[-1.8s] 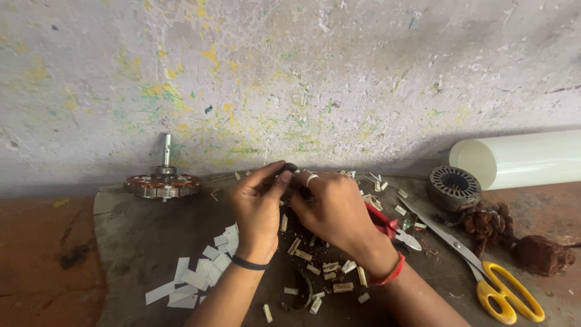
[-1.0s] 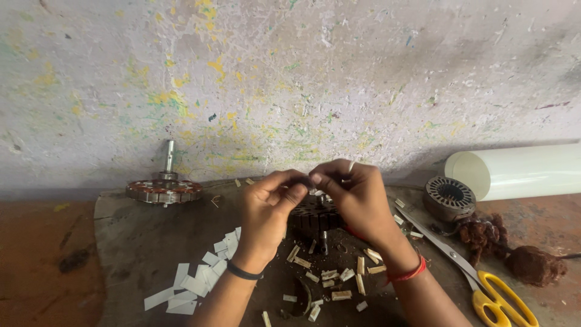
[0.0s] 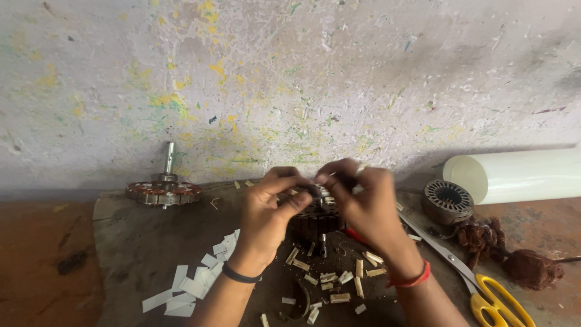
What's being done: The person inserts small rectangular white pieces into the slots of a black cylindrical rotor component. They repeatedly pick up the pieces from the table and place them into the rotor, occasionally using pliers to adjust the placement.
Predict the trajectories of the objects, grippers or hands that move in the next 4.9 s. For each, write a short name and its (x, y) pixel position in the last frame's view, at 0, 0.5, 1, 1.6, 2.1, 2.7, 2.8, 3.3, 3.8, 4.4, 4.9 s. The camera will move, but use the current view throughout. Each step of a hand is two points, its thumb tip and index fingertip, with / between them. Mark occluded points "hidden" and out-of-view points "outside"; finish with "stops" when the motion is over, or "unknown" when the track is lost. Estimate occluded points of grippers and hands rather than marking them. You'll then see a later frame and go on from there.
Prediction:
red-handled pliers: (358, 235) (358, 235) (358, 235) (358, 235) (397, 231) (429, 185) (421, 208) (404, 230) stops
small dark wire coil: (310, 190) (315, 193) (340, 225) (350, 308) (356, 311) (336, 301) (320, 274) (294, 175) (299, 182) (306, 189) (302, 190)
left hand: (308, 198)/(309, 184) (312, 197)/(311, 185) (335, 228)/(350, 216) (346, 308)/(355, 309) (350, 311)/(362, 312) (329, 300)/(341, 301) (310, 267)/(326, 271) (291, 181)/(294, 167) (302, 187)/(300, 175) (302, 193)/(304, 182) (302, 194)/(301, 182)
right hand: (322, 179)/(320, 174) (334, 199)/(332, 192) (357, 217)/(357, 206) (385, 215)/(383, 208) (389, 198)/(387, 202) (434, 161)/(434, 168) (419, 178)/(427, 179) (317, 211)/(318, 190) (314, 211)/(315, 200) (307, 223)/(309, 215) (307, 222)/(306, 213)

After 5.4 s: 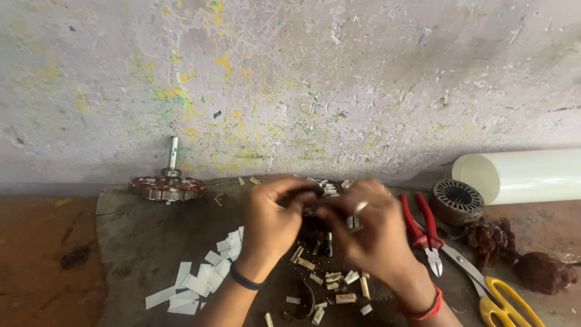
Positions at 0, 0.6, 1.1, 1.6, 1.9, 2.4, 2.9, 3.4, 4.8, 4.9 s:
small dark wire coil: (311, 192) (315, 187) (316, 188) (323, 195) (327, 208) (330, 267) (315, 210) (320, 220) (316, 206) (318, 203)
left hand: (312, 195)/(316, 185) (307, 193)/(315, 178) (311, 193)/(316, 178) (325, 208)/(330, 183) (322, 210)/(331, 196) (325, 268)/(336, 260) (306, 211)/(317, 200) (316, 223)/(325, 209) (306, 207)/(317, 196) (310, 206)/(320, 195)
right hand: (321, 211)/(324, 205) (320, 226)/(323, 218) (314, 225)/(314, 214) (341, 195)/(338, 189) (339, 222)/(334, 206) (350, 267)/(334, 246) (333, 208)/(331, 194) (351, 235)/(346, 225) (349, 211)/(353, 207) (349, 216)/(353, 213)

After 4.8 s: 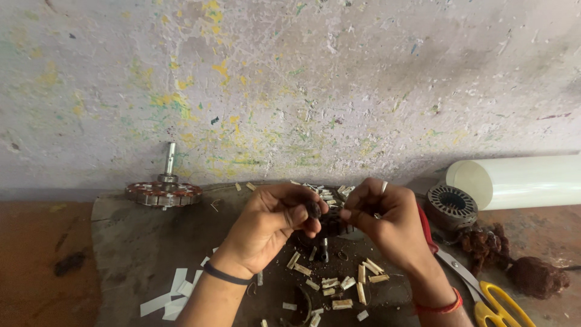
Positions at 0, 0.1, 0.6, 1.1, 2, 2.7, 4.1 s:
small dark wire coil: (313, 210) (315, 207) (328, 231) (325, 231) (273, 279) (271, 250) (296, 212)
left hand: (303, 211)/(314, 199) (307, 209)/(317, 198) (323, 229)/(332, 220) (320, 230)/(330, 223) (262, 263)/(275, 267) (265, 238)/(273, 238) (284, 211)/(298, 199)
right hand: (346, 214)/(349, 210) (345, 220)/(350, 216) (352, 194)/(357, 189) (345, 187)/(343, 207) (335, 200)/(336, 194) (334, 245)/(337, 250) (353, 188)/(347, 193)

